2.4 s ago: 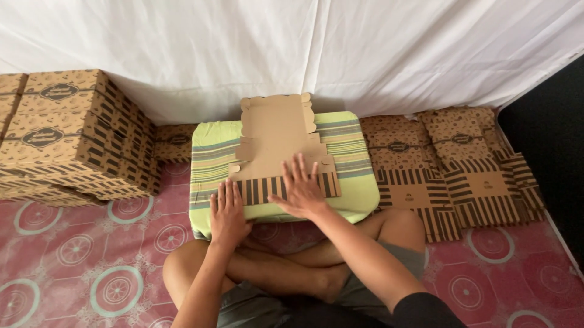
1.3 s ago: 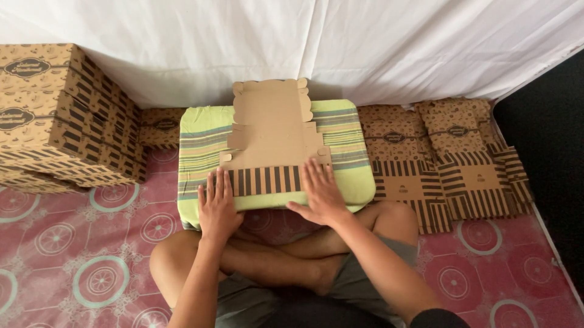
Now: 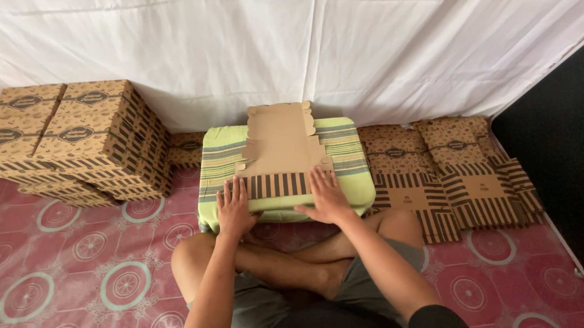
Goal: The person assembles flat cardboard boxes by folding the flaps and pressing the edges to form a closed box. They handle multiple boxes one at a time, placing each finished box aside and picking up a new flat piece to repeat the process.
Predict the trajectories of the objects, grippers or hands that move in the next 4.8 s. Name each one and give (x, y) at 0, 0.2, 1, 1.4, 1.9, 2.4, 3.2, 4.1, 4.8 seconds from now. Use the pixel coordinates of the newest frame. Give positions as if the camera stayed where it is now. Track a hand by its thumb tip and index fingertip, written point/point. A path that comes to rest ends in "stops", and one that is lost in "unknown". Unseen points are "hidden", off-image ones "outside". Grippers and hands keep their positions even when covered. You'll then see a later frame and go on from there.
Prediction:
left hand: (261, 217)/(241, 181) (266, 222)/(243, 179) (274, 199)/(260, 178) (296, 189)/(271, 163) (285, 201)/(270, 177) (286, 193)/(264, 171) (246, 226)/(235, 184) (236, 223)/(235, 186) (237, 224)/(235, 185)
right hand: (290, 209)/(308, 175) (315, 212)/(334, 173) (323, 211)/(325, 173) (325, 209)/(326, 174) (326, 208)/(326, 174) (326, 206)/(326, 173) (308, 214)/(321, 171) (298, 191)/(328, 170) (297, 208)/(317, 171)

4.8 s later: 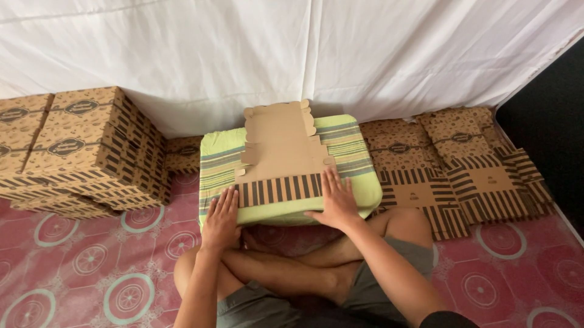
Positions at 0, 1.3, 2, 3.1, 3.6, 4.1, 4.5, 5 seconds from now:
left hand: (240, 231)/(236, 191) (307, 190)/(272, 169) (269, 205)/(252, 184) (258, 206)/(237, 187) (259, 206)/(238, 186) (253, 206)/(228, 175) (242, 220)/(239, 188) (252, 219)/(248, 202)
right hand: (302, 213)/(321, 173) (321, 211)/(330, 171) (320, 212)/(329, 172) (320, 216)/(329, 171) (319, 215)/(328, 171) (326, 201)/(340, 163) (335, 213)/(333, 173) (336, 208)/(331, 179)

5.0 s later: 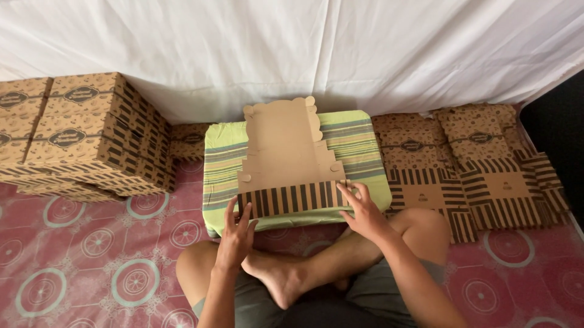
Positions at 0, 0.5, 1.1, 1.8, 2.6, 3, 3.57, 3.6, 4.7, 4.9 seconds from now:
flat brown cardboard box with black stripes: (287, 161) (289, 166) (290, 174) (292, 171) (294, 173) (288, 165) stops
left hand: (255, 221)/(251, 204) (245, 227)/(249, 207) (239, 217)/(236, 203) (268, 181)/(253, 167) (314, 207)/(295, 167) (309, 193)/(291, 161) (333, 175)/(316, 154) (330, 176)/(315, 155) (328, 174)/(321, 153) (323, 177)/(311, 157)
right hand: (341, 212)/(337, 184) (351, 207)/(346, 190) (342, 198)/(339, 194) (321, 162)/(317, 148) (321, 170)/(326, 160) (315, 156)/(317, 150) (322, 165)/(317, 160) (322, 165)/(316, 159) (328, 164)/(315, 155) (329, 165)/(314, 156)

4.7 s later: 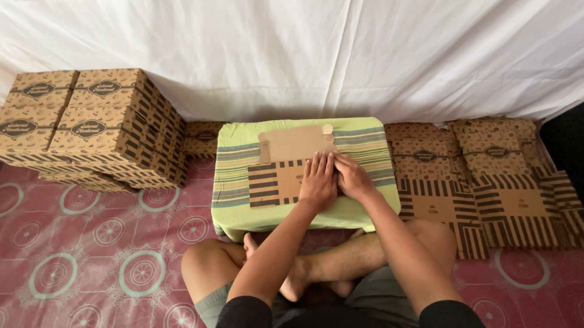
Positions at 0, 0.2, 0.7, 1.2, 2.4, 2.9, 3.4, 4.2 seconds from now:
left hand: (337, 178)/(332, 156) (332, 180)/(321, 161) (280, 183)/(270, 165) (258, 186)/(253, 167) (259, 187)/(258, 170) (259, 188)/(258, 171) (260, 186)/(257, 169) (342, 178)/(332, 160)
right hand: (338, 168)/(325, 159) (339, 169)/(324, 159) (339, 169)/(325, 159) (285, 168)/(285, 153) (305, 173)/(327, 147) (254, 193)/(266, 164) (332, 176)/(342, 155) (340, 179)/(343, 157)

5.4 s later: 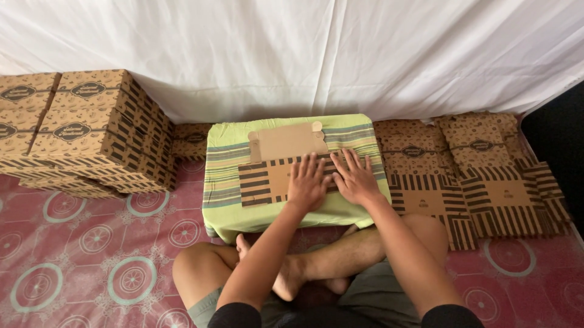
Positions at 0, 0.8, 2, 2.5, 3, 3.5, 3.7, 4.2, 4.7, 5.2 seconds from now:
left hand: (330, 178)/(323, 161) (251, 179)/(236, 168) (256, 182)/(247, 167) (256, 186)/(249, 169) (255, 182)/(247, 167) (318, 175)/(315, 164) (338, 173)/(328, 156) (280, 180)/(272, 164) (311, 178)/(300, 159) (275, 181)/(259, 165)
right hand: (332, 175)/(331, 155) (331, 174)/(330, 156) (317, 180)/(330, 159) (245, 194)/(252, 167) (303, 178)/(309, 158) (332, 174)/(333, 155) stops

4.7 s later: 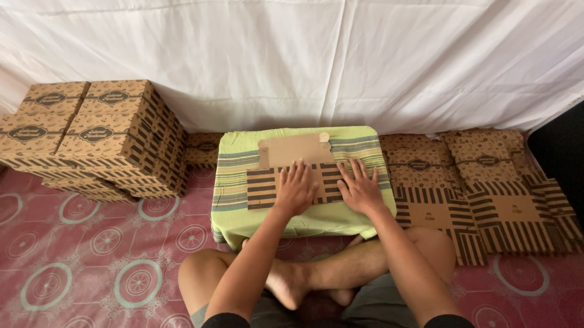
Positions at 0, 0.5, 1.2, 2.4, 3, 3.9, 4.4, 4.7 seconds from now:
left hand: (317, 183)/(307, 165) (283, 186)/(267, 170) (332, 188)/(321, 169) (282, 187)/(269, 172) (309, 189)/(297, 170) (279, 192)/(263, 174) (272, 189)/(261, 174) (272, 189)/(261, 174)
right hand: (337, 179)/(337, 163) (337, 180)/(336, 163) (338, 179)/(337, 163) (336, 181)/(336, 163) (337, 181)/(337, 164) (327, 179)/(344, 157) (285, 192)/(293, 171) (313, 184)/(325, 165)

